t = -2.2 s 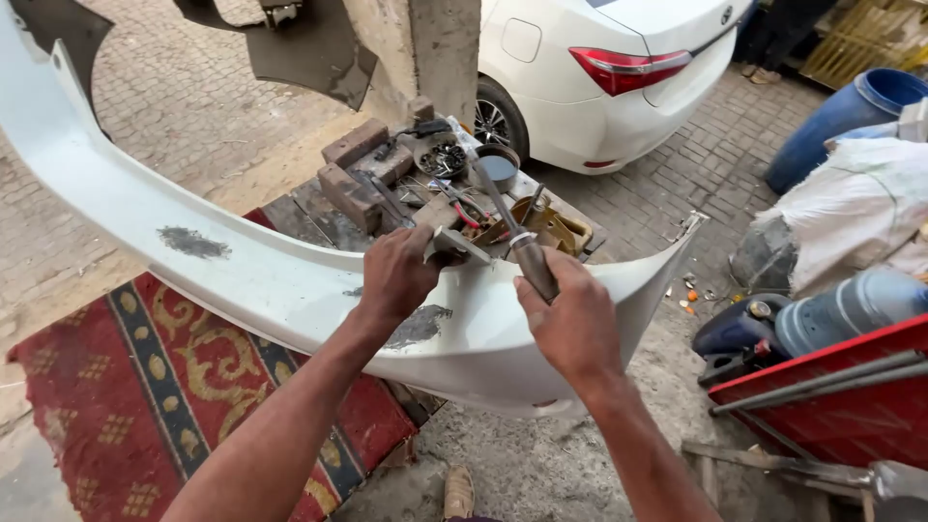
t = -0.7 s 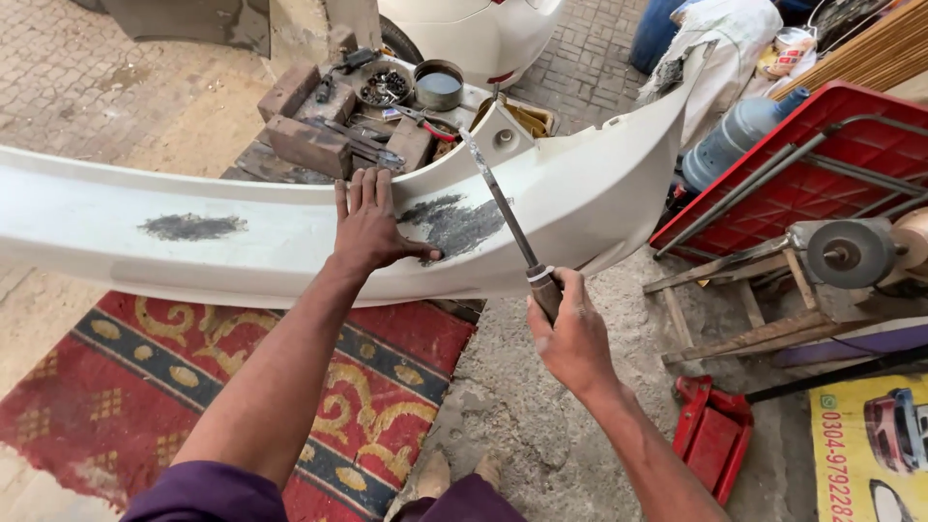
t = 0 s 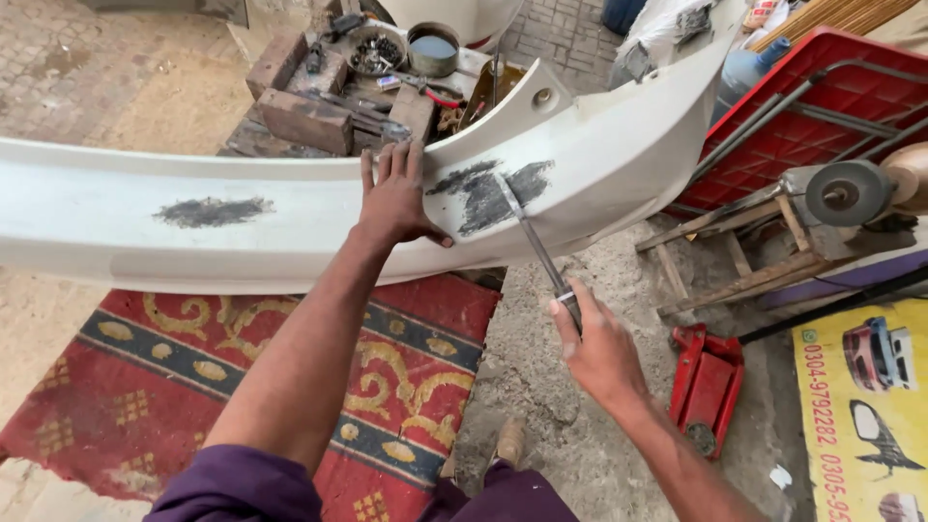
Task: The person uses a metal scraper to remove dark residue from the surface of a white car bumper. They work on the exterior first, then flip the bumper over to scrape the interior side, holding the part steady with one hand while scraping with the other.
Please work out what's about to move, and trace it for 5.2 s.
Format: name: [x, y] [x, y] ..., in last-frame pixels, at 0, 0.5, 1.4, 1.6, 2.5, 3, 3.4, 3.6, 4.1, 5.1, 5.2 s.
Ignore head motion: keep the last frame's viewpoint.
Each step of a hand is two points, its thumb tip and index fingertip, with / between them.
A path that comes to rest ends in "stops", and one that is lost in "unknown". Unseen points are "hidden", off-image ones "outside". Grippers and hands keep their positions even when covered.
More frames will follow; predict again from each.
long metal scraper with wooden handle: [545, 261] [525, 272] [502, 278] [500, 278] [507, 268] [506, 267] [499, 272] [513, 275] [506, 274] [502, 279] [513, 273]
right hand: [549, 309]/[565, 285] [520, 310]/[536, 297] [506, 322]/[517, 316] [501, 320]/[513, 310] [512, 313]/[521, 306] [516, 315]/[525, 307] stops

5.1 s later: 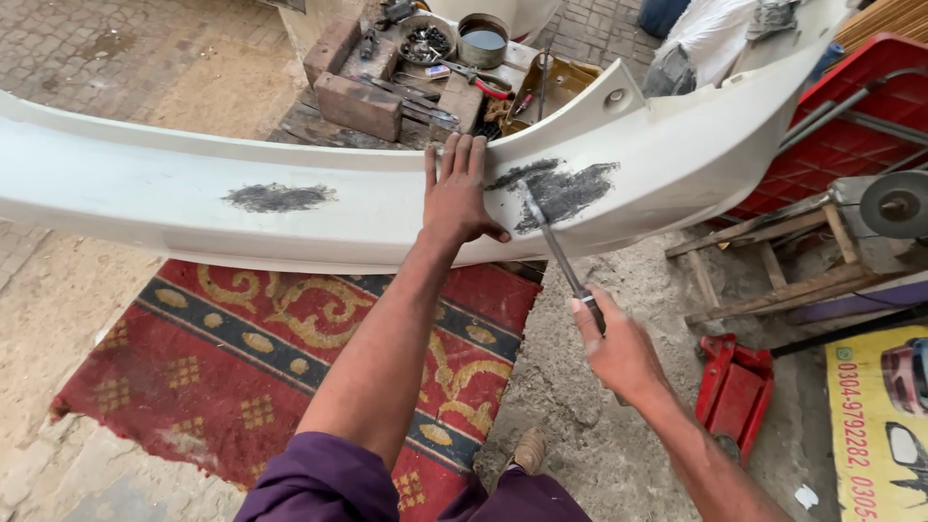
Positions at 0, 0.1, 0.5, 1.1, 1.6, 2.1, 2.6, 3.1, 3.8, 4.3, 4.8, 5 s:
long metal scraper with wooden handle: [564, 264] [577, 259] [595, 261] [599, 260] [598, 261] [582, 261] [575, 270] [582, 269] [626, 252] [608, 264] [601, 255] [600, 255]
right hand: [576, 310]/[583, 298] [579, 304]/[585, 294] [591, 309]/[600, 295] [596, 305]/[605, 294] [597, 309]/[607, 295] [594, 309]/[605, 289] [585, 318]/[595, 292] [598, 316]/[612, 295] [632, 295]/[643, 282] [608, 311]/[620, 297] [608, 304]/[616, 293] [606, 303]/[617, 293]

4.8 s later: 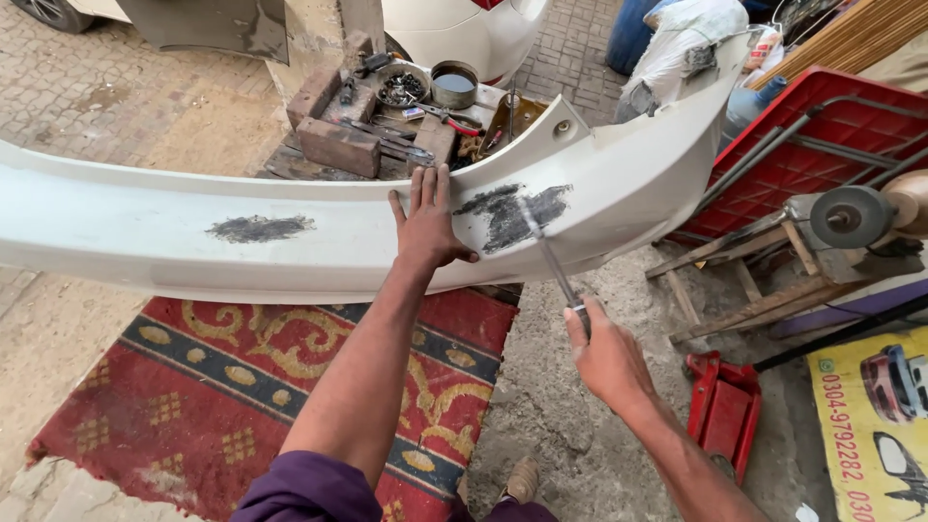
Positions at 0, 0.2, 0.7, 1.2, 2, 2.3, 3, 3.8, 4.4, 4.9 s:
long metal scraper with wooden handle: [558, 273] [558, 272] [559, 270] [549, 271] [536, 275] [532, 274] [541, 270] [541, 265] [534, 269] [547, 260]
right hand: [566, 318]/[576, 308] [564, 316]/[576, 308] [562, 316]/[575, 304] [553, 314]/[563, 308] [537, 312]/[547, 313] [544, 314]/[546, 319] [546, 311]/[554, 295] [541, 304]/[551, 293] [547, 312]/[555, 301] [550, 297]/[561, 290]

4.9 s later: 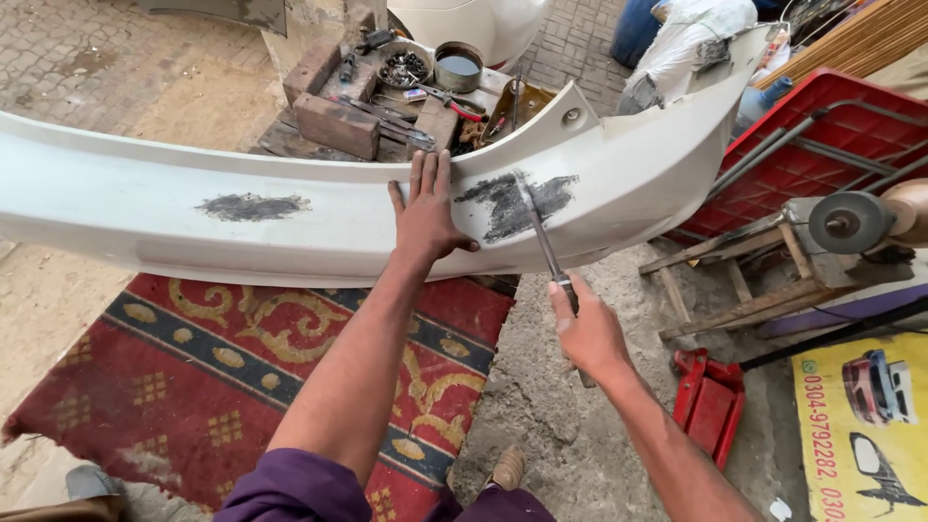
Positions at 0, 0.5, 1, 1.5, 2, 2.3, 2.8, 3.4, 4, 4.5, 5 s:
long metal scraper with wooden handle: [550, 254] [561, 259] [557, 259] [544, 260] [538, 266] [553, 253] [561, 267] [563, 274] [561, 294] stops
right hand: [551, 291]/[561, 284] [556, 300]/[571, 285] [560, 302]/[566, 292] [542, 298]/[552, 287] [540, 312]/[550, 297] [549, 294]/[558, 291] [561, 315]/[574, 305] [571, 318]/[584, 307] [564, 342]/[573, 340] [555, 341]/[567, 346] [557, 335]/[574, 336]

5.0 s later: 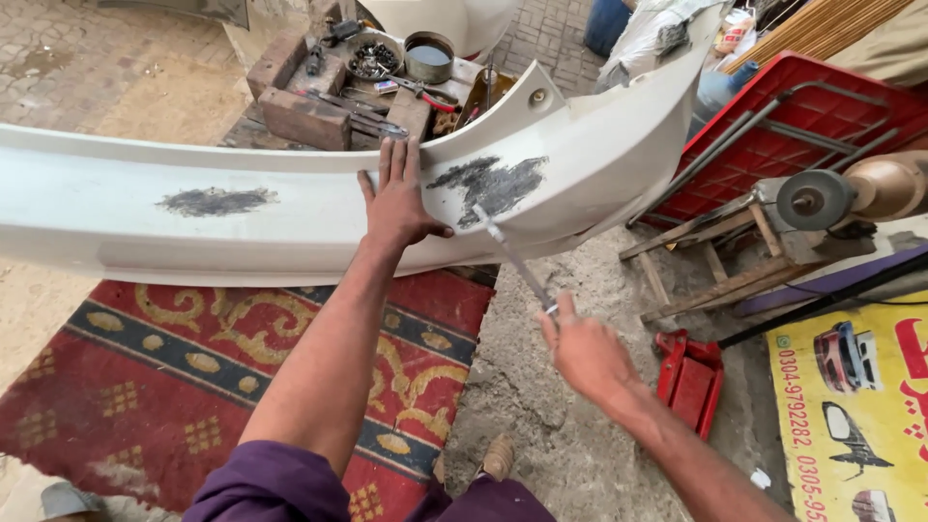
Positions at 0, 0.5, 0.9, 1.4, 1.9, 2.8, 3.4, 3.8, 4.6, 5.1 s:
long metal scraper with wooden handle: [529, 277] [543, 264] [539, 260] [543, 263] [546, 256] [549, 244] [565, 246] [565, 247] [561, 243] [534, 241]
right hand: [533, 319]/[550, 320] [552, 305]/[569, 304] [548, 299]/[567, 295] [554, 304]/[571, 295] [563, 297]/[579, 284] [561, 276]/[579, 264] [582, 271]/[596, 263] [583, 283]/[594, 274] [574, 279]/[587, 268] [544, 276]/[562, 269]

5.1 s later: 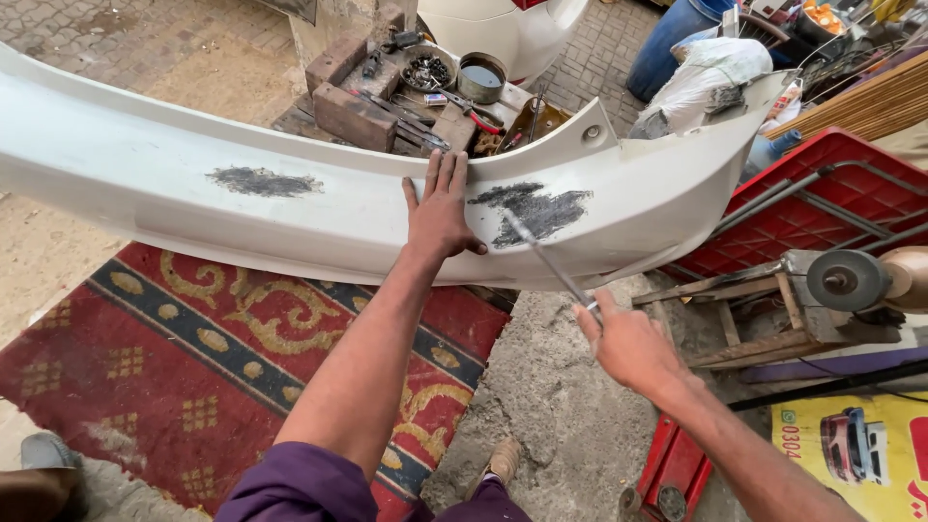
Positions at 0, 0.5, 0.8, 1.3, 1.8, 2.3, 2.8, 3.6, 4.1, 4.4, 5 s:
long metal scraper with wooden handle: [566, 277] [583, 262] [581, 260] [589, 257] [592, 263] [577, 267] [571, 264] [552, 275] [566, 276] [585, 277] [575, 308]
right hand: [572, 314]/[589, 310] [590, 292]/[608, 295] [587, 296]/[606, 296] [591, 289]/[610, 298] [591, 293]/[609, 295] [578, 307]/[599, 308] [566, 298]/[584, 305] [551, 312]/[564, 327] [566, 309]/[581, 320] [583, 317]/[602, 316] [575, 350]/[593, 347]

